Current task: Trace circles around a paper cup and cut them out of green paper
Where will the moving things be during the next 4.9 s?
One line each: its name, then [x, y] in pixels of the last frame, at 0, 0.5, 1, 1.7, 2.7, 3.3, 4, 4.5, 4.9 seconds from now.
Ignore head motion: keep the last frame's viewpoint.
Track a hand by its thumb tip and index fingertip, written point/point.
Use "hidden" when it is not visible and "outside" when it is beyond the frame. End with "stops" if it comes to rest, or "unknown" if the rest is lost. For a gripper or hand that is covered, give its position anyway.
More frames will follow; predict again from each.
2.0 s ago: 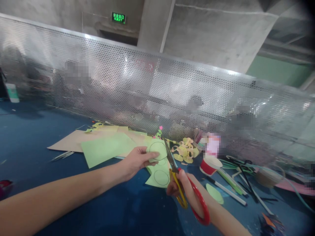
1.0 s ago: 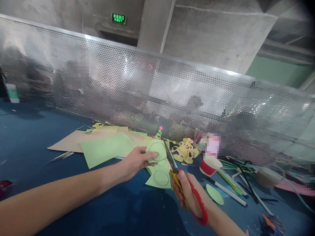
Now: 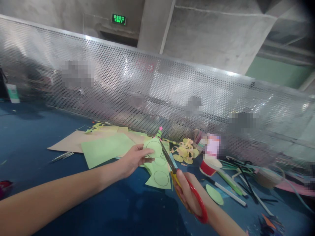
left hand: [157, 151]/[156, 150] [155, 149]/[154, 149] [153, 144]/[154, 143] [158, 150]/[156, 156] [160, 152]/[158, 156] [158, 150]/[157, 153] [157, 151]/[156, 151] stops

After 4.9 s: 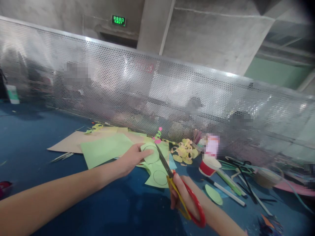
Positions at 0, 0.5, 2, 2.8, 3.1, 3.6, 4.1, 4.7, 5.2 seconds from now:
left hand: [156, 151]/[156, 151] [161, 157]/[159, 161] [159, 155]/[157, 159] [159, 153]/[157, 155] [159, 152]/[157, 155] [157, 150]/[156, 153] [155, 147]/[154, 149] [159, 151]/[157, 158] [161, 153]/[159, 160]
right hand: [171, 171]/[178, 201] [171, 171]/[174, 204] [169, 171]/[182, 193] [169, 170]/[182, 192] [169, 169]/[181, 190] [169, 170]/[182, 192] [170, 170]/[181, 195] [171, 172]/[175, 204] [170, 170]/[176, 198]

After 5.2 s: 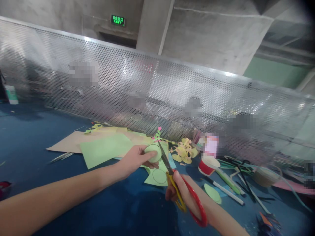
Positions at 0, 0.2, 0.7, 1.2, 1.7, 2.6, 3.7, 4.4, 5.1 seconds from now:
left hand: [160, 152]/[158, 159] [160, 154]/[159, 160] [160, 154]/[160, 161] [161, 154]/[159, 160] [160, 153]/[157, 161] [157, 150]/[153, 158] [156, 146]/[155, 154] [157, 148]/[158, 156] [160, 151]/[162, 160]
right hand: [169, 170]/[175, 197] [170, 169]/[174, 196] [169, 169]/[177, 195] [169, 170]/[179, 195] [169, 170]/[181, 192] [169, 170]/[181, 192] [167, 169]/[180, 190] [172, 170]/[173, 201] [171, 169]/[172, 198]

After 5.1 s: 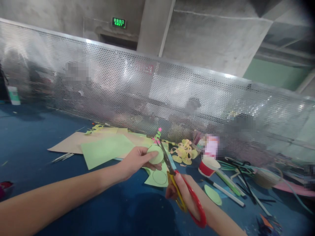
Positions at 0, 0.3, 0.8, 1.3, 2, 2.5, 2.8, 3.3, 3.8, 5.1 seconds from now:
red and yellow scissors: [176, 177] [176, 177] [176, 177] [175, 177] [163, 186] [167, 186] [167, 186] [162, 182] [177, 169] [173, 171]
small green paper circle: [156, 155] [156, 155] [154, 154] [151, 154] [155, 166] [177, 171] [215, 192] [216, 196] stops
green sheet with traced circles: [157, 175] [157, 175] [157, 175] [157, 175] [157, 175] [157, 175] [157, 175] [157, 175] [157, 168] [149, 171]
left hand: [160, 152]/[162, 161] [160, 152]/[161, 161] [159, 152]/[159, 161] [156, 152]/[153, 160] [158, 165]/[156, 165] [161, 174]/[161, 178] [157, 172]/[158, 176] [142, 154]/[145, 155] [147, 157]/[149, 165] [139, 162]/[147, 159]
right hand: [171, 170]/[172, 199] [171, 171]/[177, 195] [171, 171]/[181, 193] [169, 172]/[182, 194] [165, 183]/[167, 183] [188, 169]/[187, 168] [213, 182]/[216, 184] [165, 190]/[172, 193] [170, 172]/[175, 175] [167, 176]/[175, 178]

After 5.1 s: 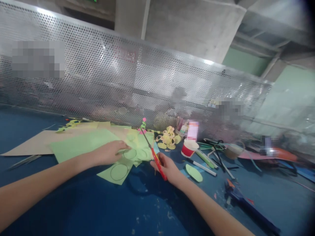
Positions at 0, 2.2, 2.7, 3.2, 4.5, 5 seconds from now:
red and yellow scissors: [156, 157] [161, 168] [161, 168] [161, 168] [166, 143] [154, 154]
green sheet with traced circles: [125, 161] hidden [137, 153] [136, 149] [130, 137] [137, 154]
right hand: [149, 163]/[158, 164] [191, 138]/[194, 136] unknown

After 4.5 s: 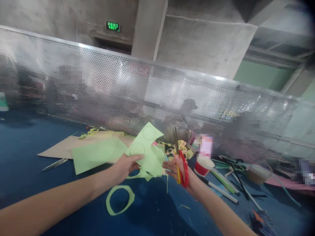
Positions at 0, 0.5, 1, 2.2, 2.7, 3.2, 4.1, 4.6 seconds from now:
red and yellow scissors: [180, 159] [168, 170] [179, 163] [169, 172] hidden hidden [169, 172] [169, 172]
green sheet with traced circles: [147, 151] [153, 168] [147, 161] [152, 171] stops
left hand: [147, 156]/[145, 151] [146, 153]/[146, 152] [143, 145]/[145, 146] [150, 156]/[152, 151] stops
right hand: [172, 155]/[170, 166] [157, 176]/[162, 170] [177, 151]/[174, 167] [161, 175]/[165, 186] unknown

